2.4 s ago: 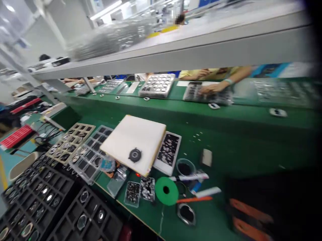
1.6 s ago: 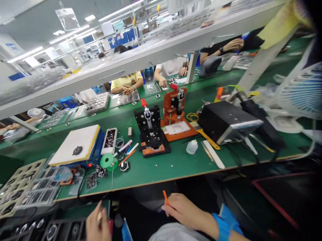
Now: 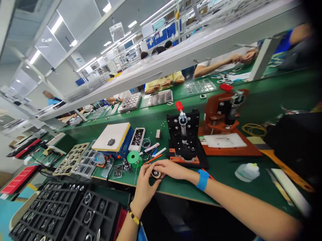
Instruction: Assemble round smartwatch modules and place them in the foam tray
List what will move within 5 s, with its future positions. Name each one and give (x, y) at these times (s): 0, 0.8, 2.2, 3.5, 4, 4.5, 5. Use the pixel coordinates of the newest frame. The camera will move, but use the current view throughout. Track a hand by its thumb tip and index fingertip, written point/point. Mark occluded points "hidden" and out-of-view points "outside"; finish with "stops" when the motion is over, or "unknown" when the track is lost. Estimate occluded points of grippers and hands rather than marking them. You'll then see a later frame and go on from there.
round smartwatch case: (156, 173) (154, 166) (152, 166) (148, 166) (139, 163) (143, 169) (157, 175)
round yellow and black circuit module: (156, 173) (156, 166) (156, 163) (155, 164) (159, 164) (161, 173) hidden
left hand: (158, 179)/(156, 164) (157, 171)/(150, 162) (155, 170)/(147, 163) (152, 169)/(146, 162) (141, 165)/(140, 162) (136, 165)/(146, 165) (151, 168)/(159, 177)
right hand: (151, 168)/(149, 170) (157, 164)/(152, 163) (159, 163)/(148, 160) (156, 163)/(148, 159) (158, 161)/(149, 160) (163, 176)/(157, 173) (159, 172)/(156, 169)

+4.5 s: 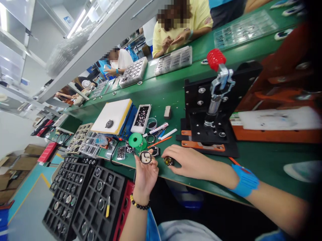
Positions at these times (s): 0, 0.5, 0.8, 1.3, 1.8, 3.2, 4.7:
round smartwatch case: (145, 157) (163, 166) (167, 167) (167, 167) (163, 168) (150, 163) (159, 166)
left hand: (137, 153)/(150, 151) (155, 158)/(165, 166) (159, 156)/(170, 167) (169, 168)/(170, 164) (160, 166)/(162, 162) (144, 161)/(150, 157) (152, 158)/(169, 167)
right hand: (171, 164)/(164, 160) (165, 164)/(162, 160) (169, 163)/(164, 162) (170, 160)/(169, 163) (170, 161)/(168, 164) (169, 167)/(165, 165) (164, 156)/(162, 159)

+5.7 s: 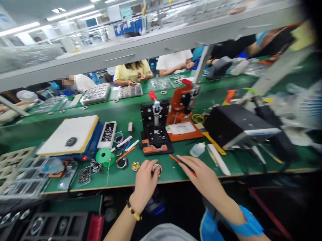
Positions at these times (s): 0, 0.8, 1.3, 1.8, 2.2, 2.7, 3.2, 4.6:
black tweezers: hidden hidden hidden (274, 141) (188, 180) (185, 183) (178, 180) (175, 176)
left hand: (158, 168)/(160, 162) (160, 173)/(156, 163) (161, 176)/(156, 164) (160, 176)/(157, 164) (157, 175)/(158, 170) (160, 174)/(159, 169) stops
right hand: (181, 165)/(176, 157) (212, 145)/(204, 140) (205, 144)/(200, 141) (254, 136)/(249, 136) (182, 180)/(180, 176) (176, 179)/(169, 170) (169, 175)/(162, 168) (166, 172)/(160, 167)

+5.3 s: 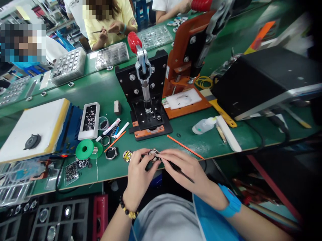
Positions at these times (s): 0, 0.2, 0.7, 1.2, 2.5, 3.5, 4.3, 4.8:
black tweezers: (177, 168) (176, 170) (180, 165) (178, 159) (178, 164) (179, 166) (178, 162) (178, 163)
right hand: (167, 163)/(158, 157) (166, 163)/(157, 158) (166, 159)/(158, 156) (164, 155)/(157, 148) (167, 161)/(158, 156) (168, 161)/(161, 157) (164, 157)/(158, 157) (165, 159)/(159, 159)

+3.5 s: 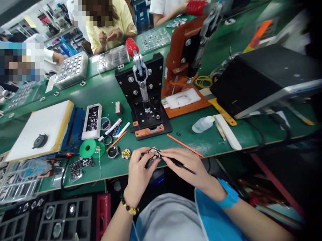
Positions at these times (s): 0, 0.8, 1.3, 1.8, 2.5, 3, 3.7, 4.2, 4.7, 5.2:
black tweezers: (178, 163) (177, 160) (177, 160) (176, 162) (177, 155) (177, 155) (179, 156) (198, 156) (195, 167) (180, 163)
left hand: (157, 159)/(156, 153) (157, 159)/(156, 154) (156, 159)/(156, 154) (156, 159)/(155, 153) (156, 158)/(155, 153) (156, 158)/(147, 149) (156, 158)/(147, 147) (155, 161)/(150, 146) (157, 163)/(149, 147) (156, 161)/(147, 145)
right hand: (167, 159)/(160, 155) (163, 155)/(157, 155) (164, 156)/(158, 156) (163, 157)/(158, 157) (162, 150)/(157, 148) (162, 151)/(157, 151) (164, 153)/(159, 152) (181, 156)/(176, 152) (179, 168)/(172, 161) (166, 165)/(161, 160)

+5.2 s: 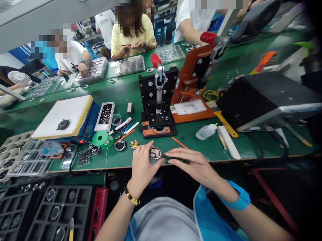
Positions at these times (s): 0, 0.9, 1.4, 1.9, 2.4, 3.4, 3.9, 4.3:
black tweezers: (182, 160) (175, 163) (174, 165) (175, 172) (175, 174) (176, 167) (174, 170) (172, 170)
right hand: (169, 160)/(165, 155) (163, 163)/(158, 158) (163, 163)/(157, 159) (164, 165)/(155, 163) (163, 164)/(156, 162) (164, 164)/(159, 159) (164, 166)/(157, 163) (162, 164)/(154, 160)

